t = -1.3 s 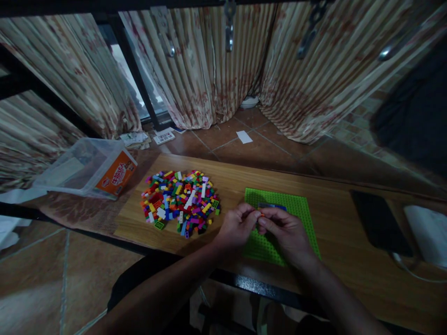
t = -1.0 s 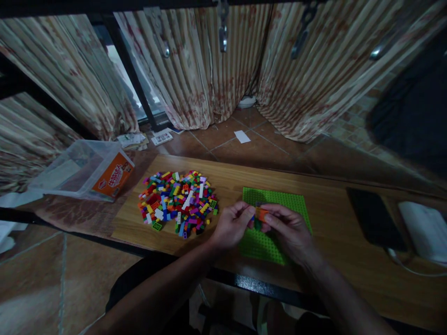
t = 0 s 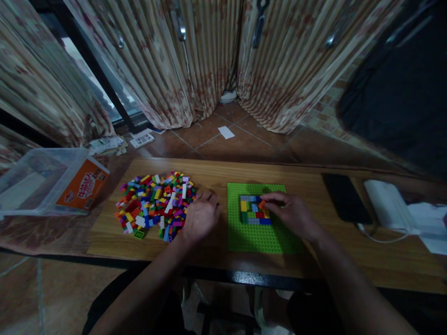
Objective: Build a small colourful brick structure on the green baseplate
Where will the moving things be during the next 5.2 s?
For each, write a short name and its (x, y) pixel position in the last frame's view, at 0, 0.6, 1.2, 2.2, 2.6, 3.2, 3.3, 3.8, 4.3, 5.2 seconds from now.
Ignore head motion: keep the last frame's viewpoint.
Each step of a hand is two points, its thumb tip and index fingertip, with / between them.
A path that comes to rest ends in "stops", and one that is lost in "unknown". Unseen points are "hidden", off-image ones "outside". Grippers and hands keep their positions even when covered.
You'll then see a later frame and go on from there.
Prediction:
orange square brick: (263, 204) (259, 206) (260, 207) (260, 203) (260, 205) (248, 203) (248, 204) (248, 205) (248, 204) (243, 211)
left hand: (218, 205)/(218, 202) (227, 210)/(228, 211) (227, 210)/(227, 212) (226, 210)/(227, 211) (227, 210)/(229, 211) (232, 218)/(236, 207) (232, 217)/(236, 207) (239, 227)/(242, 206) (239, 226)/(242, 206) (243, 207)/(243, 221)
right hand: (265, 204)/(259, 200) (262, 203)/(253, 206) (261, 210)/(256, 208) (260, 207)/(258, 199) (262, 207)/(258, 207) (250, 207)/(247, 203) (250, 207)/(247, 203) (250, 209)/(247, 203) (251, 207)/(247, 203) (245, 218)/(242, 209)

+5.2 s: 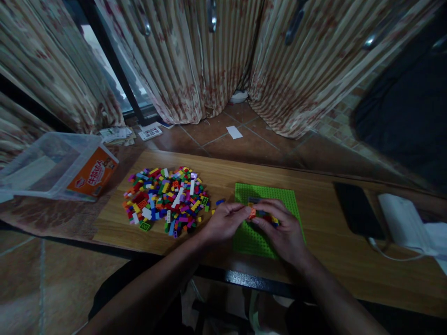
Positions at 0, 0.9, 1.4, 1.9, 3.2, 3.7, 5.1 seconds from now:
orange square brick: (252, 213) (258, 204) (256, 206) (256, 207) (254, 206) (255, 206) hidden
narrow blue brick: (220, 202) (220, 202) (220, 202) (220, 202) (220, 202) (220, 202) (251, 212)
left hand: (253, 209)/(251, 223) (247, 220)/(249, 211) (246, 223)/(250, 213) (245, 222)/(249, 212) (259, 228)/(255, 210) (261, 231)/(256, 211) (246, 215)/(250, 209)
right hand: (254, 220)/(251, 210) (260, 208)/(258, 203) (258, 209)/(253, 205) (260, 206)/(257, 200) (260, 203)/(259, 198) (260, 203)/(258, 196) (253, 216)/(247, 212)

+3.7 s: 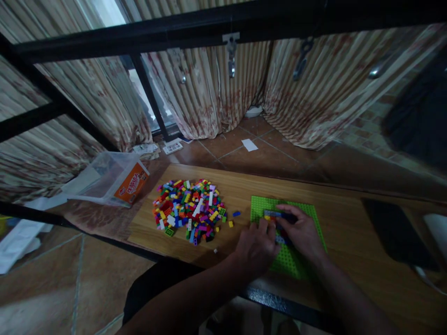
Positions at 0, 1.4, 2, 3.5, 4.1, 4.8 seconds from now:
narrow blue brick: (237, 213) (268, 224) (281, 219) (287, 216) (285, 216) (280, 219)
left hand: (280, 245)/(273, 223) (263, 226)/(268, 221) (262, 228)/(267, 218) stops
right hand: (277, 215)/(275, 208) (271, 228)/(264, 224) (285, 219)/(283, 217) (290, 216)/(287, 213) (288, 215)/(287, 216) (280, 213)/(284, 215)

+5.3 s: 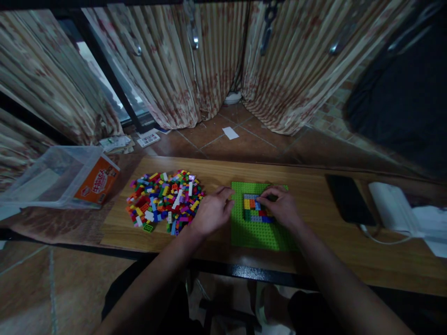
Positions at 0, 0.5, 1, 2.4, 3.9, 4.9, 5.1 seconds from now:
tiny whitish brick: hidden (197, 240) (195, 241) (265, 202) (263, 201) (264, 200) (266, 199)
left hand: (232, 201)/(237, 195) (208, 181)/(211, 175) (195, 176)/(198, 170) (214, 190)/(220, 186) (222, 197)/(224, 198) stops
right hand: (257, 196)/(261, 199) (267, 190)/(267, 193) (196, 243)/(196, 243) (267, 201)/(265, 206) (265, 200)/(262, 201) (264, 200)/(266, 200) (267, 198)/(268, 198)

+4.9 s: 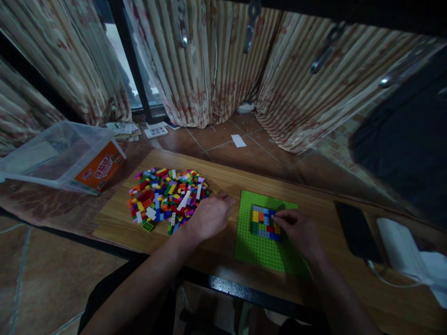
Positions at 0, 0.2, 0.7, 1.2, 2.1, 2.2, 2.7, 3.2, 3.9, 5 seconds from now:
small yellow brick: (218, 220) (218, 220) (218, 220) (218, 220) (218, 220) (218, 220) (218, 220) (219, 225) (284, 215) (204, 225)
left hand: (228, 208)/(232, 209) (229, 208)/(232, 210) (229, 209)/(231, 210) (230, 210)/(231, 211) (209, 182)/(212, 181) (200, 176)/(203, 175) (201, 179)/(205, 178) (210, 183)/(215, 182) (295, 276)/(300, 273) unknown
right hand: (274, 217)/(274, 218) (276, 215)/(276, 216) (274, 216)/(275, 217) (275, 214)/(274, 217) (289, 207)/(286, 211) (290, 206)/(288, 209) (235, 229)/(230, 226) (222, 228)/(217, 228) (285, 218)/(282, 212) (209, 215)/(213, 206)

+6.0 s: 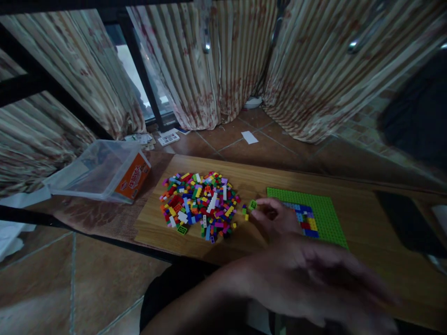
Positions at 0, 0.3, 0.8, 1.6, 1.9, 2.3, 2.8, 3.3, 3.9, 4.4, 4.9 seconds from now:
lime green square brick: (252, 205) (303, 221) (297, 221) (315, 213) (308, 216) stops
left hand: (367, 279)/(377, 278) (294, 223)/(307, 208) (299, 225)/(296, 221) (298, 232)/(296, 231) (298, 233)/(298, 232) (298, 235)/(298, 234) (298, 234)/(299, 234) (300, 236)/(300, 236) (297, 237)/(298, 238) stops
right hand: (256, 212)/(256, 206) (306, 224)/(294, 225) (299, 233)/(296, 219) (314, 218)/(311, 211) (307, 219)/(304, 213) (306, 221)/(304, 212) (311, 214)/(310, 214) (310, 215)/(310, 215) (309, 214)/(308, 215) stops

